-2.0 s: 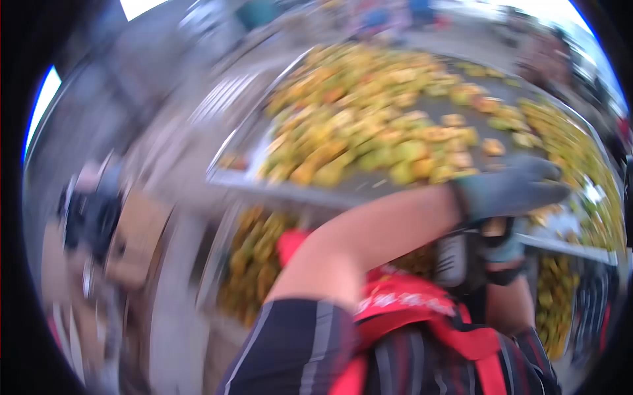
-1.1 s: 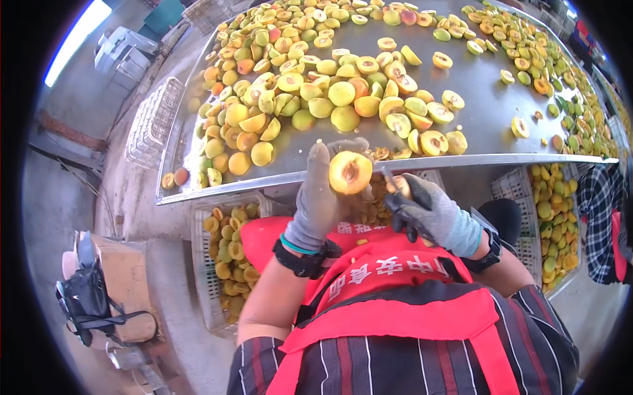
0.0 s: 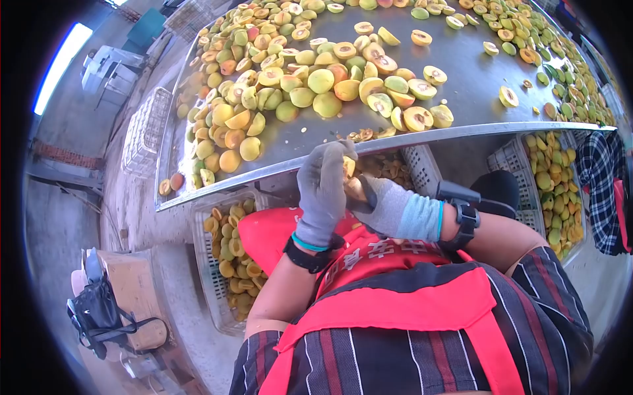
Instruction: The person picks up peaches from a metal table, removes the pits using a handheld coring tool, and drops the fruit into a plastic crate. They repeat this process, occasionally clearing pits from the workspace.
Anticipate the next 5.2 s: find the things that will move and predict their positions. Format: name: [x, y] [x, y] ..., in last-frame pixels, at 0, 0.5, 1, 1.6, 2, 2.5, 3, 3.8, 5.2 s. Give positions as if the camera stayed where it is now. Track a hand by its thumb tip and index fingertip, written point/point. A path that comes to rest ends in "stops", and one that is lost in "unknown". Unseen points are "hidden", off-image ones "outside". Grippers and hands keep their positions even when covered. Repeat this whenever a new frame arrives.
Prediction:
wooden-handled coring tool: [356, 189] [367, 197] [361, 194] [378, 195] [357, 166] [353, 170] [349, 189] [359, 200] [383, 180]
yellow peach half: [347, 168] [349, 166] [295, 174] hidden hidden hidden hidden hidden hidden
yellow peach half: [250, 148] [250, 148] [250, 148] [257, 143] [307, 149] [329, 157] [323, 172] [341, 157] hidden
left hand: [327, 149]/[345, 149] [331, 141]/[360, 147] [267, 159]/[294, 150] [266, 148]/[246, 135] [294, 151]/[305, 122] [317, 154]/[323, 137] [340, 157]/[343, 152] [308, 139]/[331, 124] [323, 117]/[343, 110]
right hand: [348, 206]/[353, 197] [353, 204]/[358, 218] [359, 203]/[363, 219] [367, 209]/[371, 211] [343, 178]/[345, 180] [339, 184]/[336, 186] [338, 207]/[340, 210] [345, 203]/[357, 221] [383, 194]/[382, 195]

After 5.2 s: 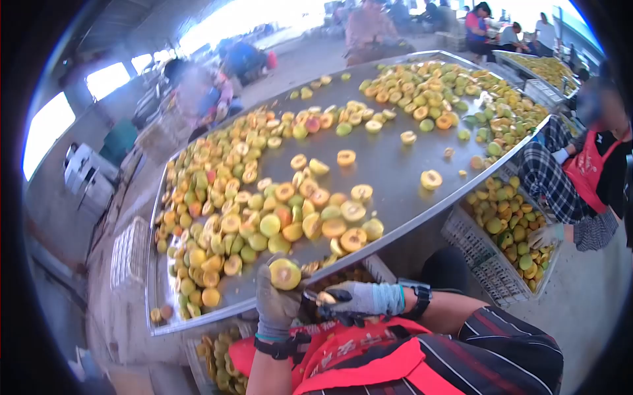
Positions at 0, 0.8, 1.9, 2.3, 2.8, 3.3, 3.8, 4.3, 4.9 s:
wooden-handled coring tool: [324, 299] [304, 283] [312, 308] [318, 315] [316, 319] [351, 310] [337, 297] [310, 291] [306, 303]
yellow-green peach half: [285, 274] [281, 282] [296, 295] [297, 297] [227, 320] hidden hidden hidden hidden
pale yellow-green peach half: [270, 224] [270, 224] [270, 224] [270, 224] [270, 224] [270, 224] [272, 271] [286, 291] [287, 295]
left hand: [271, 265]/[285, 255] [259, 275]/[276, 264] [308, 290]/[309, 287] [305, 293]/[311, 287] [208, 311]/[217, 305] [294, 249]/[281, 230] [266, 273]/[269, 258] [266, 290]/[278, 271] [277, 290]/[283, 274]
right hand: [325, 310]/[329, 309] [304, 299]/[302, 286] [304, 322]/[314, 325] [309, 322]/[314, 329] [315, 332]/[322, 331] [347, 321]/[359, 320] [335, 310]/[338, 309] [304, 305]/[307, 305] [297, 321]/[301, 314]

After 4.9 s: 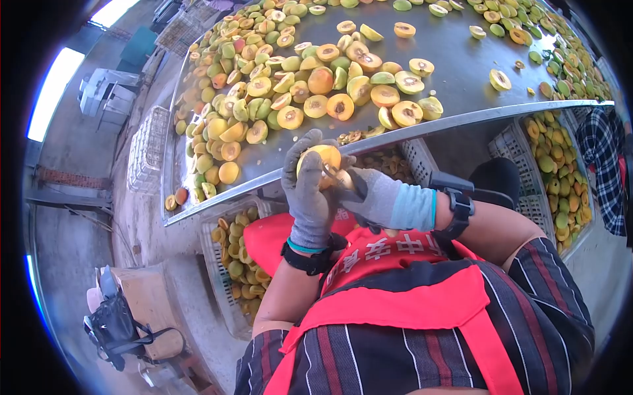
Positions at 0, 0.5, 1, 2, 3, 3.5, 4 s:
wooden-handled coring tool: [343, 179] [358, 194] [364, 199] [402, 159] [358, 166] [361, 181] [366, 194]
pale yellow-green peach half: [321, 163] [342, 170] [273, 177] hidden hidden hidden hidden
orange peach half: [340, 107] [340, 107] [340, 107] [344, 123] [344, 151] [351, 162] [336, 159]
left hand: [308, 155]/[319, 135] [327, 153]/[348, 144] [241, 173]/[270, 155] [350, 127]/[349, 106] [328, 139]/[333, 129] [347, 147]/[360, 140] [307, 142]/[331, 126]
right hand: [329, 202]/[334, 194] [344, 215]/[353, 223] [353, 199]/[360, 220] [389, 166]/[384, 168] [352, 186]/[352, 169] [369, 220]/[368, 212] [352, 182]/[359, 205]

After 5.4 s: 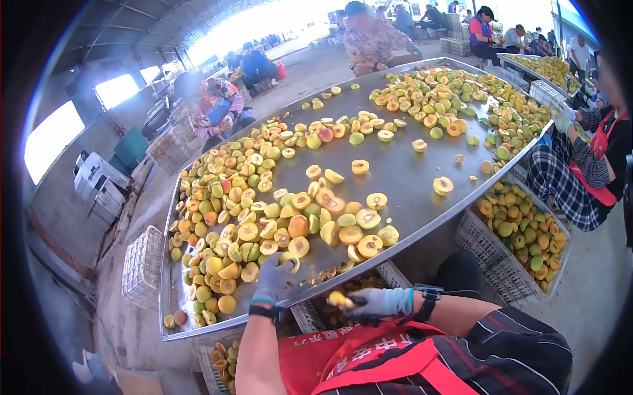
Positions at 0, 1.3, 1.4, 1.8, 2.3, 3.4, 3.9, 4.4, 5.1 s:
wooden-handled coring tool: [348, 302] [325, 301] [323, 303] [327, 316] [331, 320] [362, 315] [351, 307] [337, 289] [332, 315]
yellow peach half: [288, 262] [306, 303] [307, 303] [315, 306] [324, 305] hidden hidden hidden hidden
yellow-green peach half: [250, 272] [250, 272] [250, 272] [250, 272] [250, 272] [250, 272] [281, 276] [312, 305] [321, 305]
left hand: [293, 262]/[288, 256] [290, 296]/[304, 284] [291, 296]/[304, 285] [300, 294]/[315, 292] [316, 293]/[326, 291] [244, 299]/[230, 288] [281, 288]/[280, 270] [287, 299]/[316, 288] [307, 296]/[319, 292]
right hand: [344, 313]/[346, 317] [325, 314]/[326, 303] [322, 317]/[322, 305] [325, 330]/[323, 323] [325, 328]/[331, 324] [347, 311]/[364, 321] [337, 299]/[345, 314] [326, 302]/[334, 289] [329, 330]/[331, 317]

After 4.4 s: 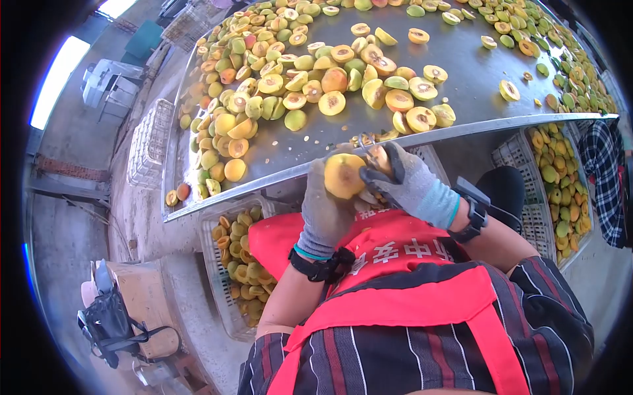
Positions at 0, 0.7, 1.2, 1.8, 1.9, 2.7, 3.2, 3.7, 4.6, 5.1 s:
wooden-handled coring tool: [380, 160] [366, 194] [377, 208] [390, 202] [395, 196] [376, 189] [350, 180] [359, 201] [369, 205] [391, 199]
yellow-green peach half: [344, 175] [356, 178] [358, 181] [295, 189] [262, 212] hidden hidden hidden hidden hidden
golden peach half: [234, 170] [234, 170] [234, 170] [234, 170] [234, 170] [248, 155] [325, 175] [346, 182] [342, 170] [224, 219]
left hand: [311, 161]/[353, 152] [340, 161]/[356, 159] [342, 164]/[362, 161] [264, 179]/[294, 164] [250, 203]/[261, 192] [237, 161]/[248, 145] [295, 170]/[331, 153] [327, 166]/[346, 162] [315, 160]/[341, 145] [220, 211]/[222, 206]
right hand: [363, 174]/[375, 160] [359, 214]/[363, 197] [364, 226]/[371, 233] [379, 194]/[380, 215] [387, 202]/[394, 212] [370, 202]/[375, 204] [345, 201]/[346, 181] [356, 228]/[359, 225] [359, 188]/[367, 217] [384, 211]/[394, 208]

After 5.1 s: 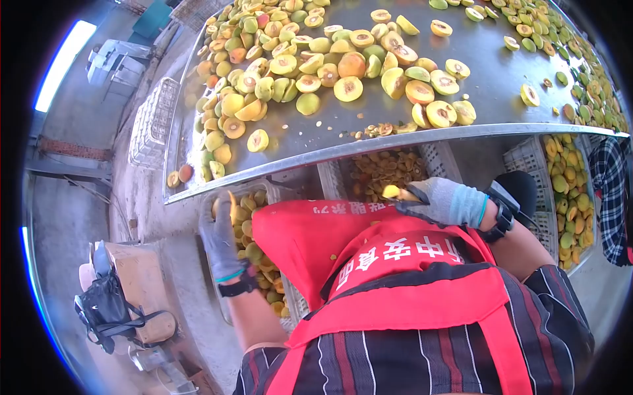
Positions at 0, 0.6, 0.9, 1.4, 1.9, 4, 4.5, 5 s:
wooden-handled coring tool: [408, 196] [412, 198] [405, 202] [398, 183] [389, 188] [403, 221] [414, 206] [428, 180]
yellow peach half: [258, 140] [309, 135] [353, 174] [363, 179] [368, 176] [387, 184] hidden hidden
yellow peach half: [347, 89] [347, 89] [347, 89] [347, 89] [347, 89] [347, 89] [347, 89] [363, 97]
left hand: [224, 197]/[225, 192] [292, 124]/[312, 123] [337, 160]/[354, 146] [344, 164]/[368, 148] [334, 164]/[362, 148] [384, 166]/[395, 163] [265, 169]/[253, 160] [370, 102]/[362, 93]
right hand: [400, 209]/[409, 206] [394, 194]/[395, 207] [385, 189]/[383, 210] [383, 190]/[389, 200] [373, 190]/[378, 205] [382, 220]/[386, 229] [406, 223]/[410, 218] [418, 190]/[419, 197]

